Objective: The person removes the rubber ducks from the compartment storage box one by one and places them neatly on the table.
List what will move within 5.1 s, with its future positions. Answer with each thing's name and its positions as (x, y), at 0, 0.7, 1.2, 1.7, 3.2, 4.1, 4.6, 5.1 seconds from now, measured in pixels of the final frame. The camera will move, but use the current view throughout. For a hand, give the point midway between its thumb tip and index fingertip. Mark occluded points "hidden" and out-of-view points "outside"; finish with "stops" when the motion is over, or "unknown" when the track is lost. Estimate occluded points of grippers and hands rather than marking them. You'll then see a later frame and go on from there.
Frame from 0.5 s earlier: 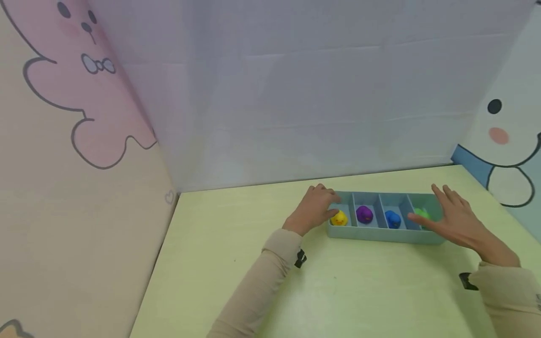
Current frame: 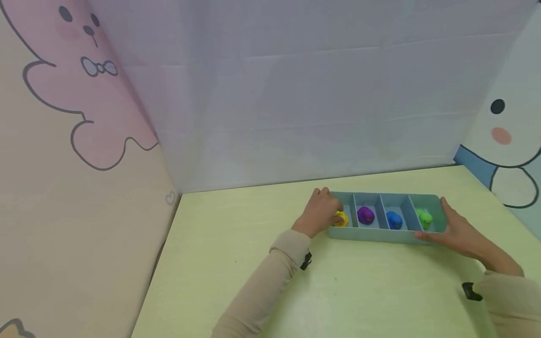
yellow rubber duck: (341, 220) (341, 218) (341, 214) (341, 208) (318, 201) (311, 213) stops
left hand: (342, 218) (340, 218) (341, 213) (342, 207) (319, 199) (311, 211) stops

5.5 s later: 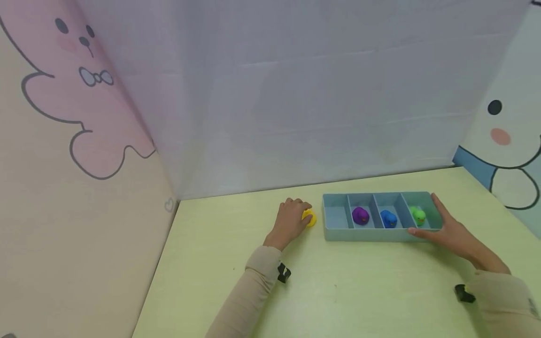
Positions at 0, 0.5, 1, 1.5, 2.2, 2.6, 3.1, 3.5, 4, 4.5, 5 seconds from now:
left hand: (310, 212) (318, 204) (326, 203) (334, 205) (349, 207) (355, 208) (357, 211) (355, 213) (355, 214) (357, 213) (361, 208)
right hand: (422, 211) (423, 211) (419, 210) (411, 208) stops

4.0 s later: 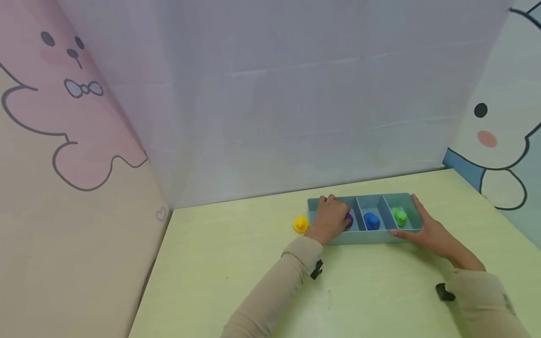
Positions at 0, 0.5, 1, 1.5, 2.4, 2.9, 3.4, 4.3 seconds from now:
purple rubber duck: (347, 220) (348, 217) (350, 213) (346, 207) (322, 206) (310, 205) (301, 206) (290, 213)
left hand: (347, 219) (349, 217) (353, 212) (349, 206) (323, 201) (311, 202) (302, 204) (290, 211)

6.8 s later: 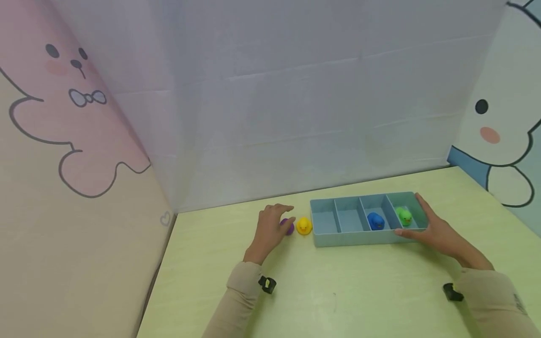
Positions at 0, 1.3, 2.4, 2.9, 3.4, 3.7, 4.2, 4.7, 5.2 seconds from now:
left hand: (293, 213) (329, 206) (360, 212) (369, 214) (377, 217) (380, 217) stops

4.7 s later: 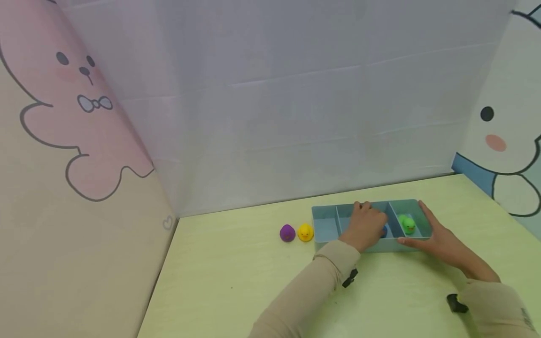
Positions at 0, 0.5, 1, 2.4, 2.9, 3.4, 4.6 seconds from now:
blue rubber duck: (383, 230) (383, 228) (383, 222) (351, 216) (335, 214) (321, 213) (287, 220)
left hand: (383, 232) (383, 229) (385, 219) (350, 212) (334, 210) (320, 210) (287, 217)

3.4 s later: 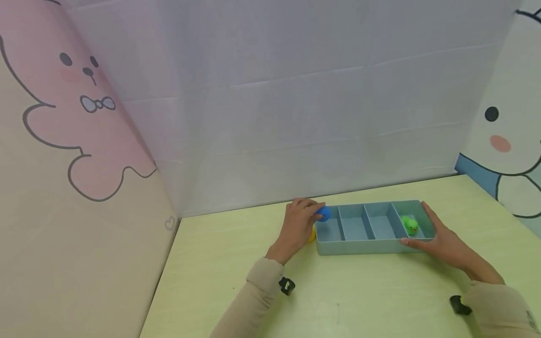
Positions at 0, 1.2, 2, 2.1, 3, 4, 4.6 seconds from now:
blue rubber duck: (324, 214) (290, 220) (275, 228) (274, 230) (272, 237) stops
left hand: (323, 211) (289, 218) (274, 225) (272, 227) (272, 234) (280, 226) (300, 218)

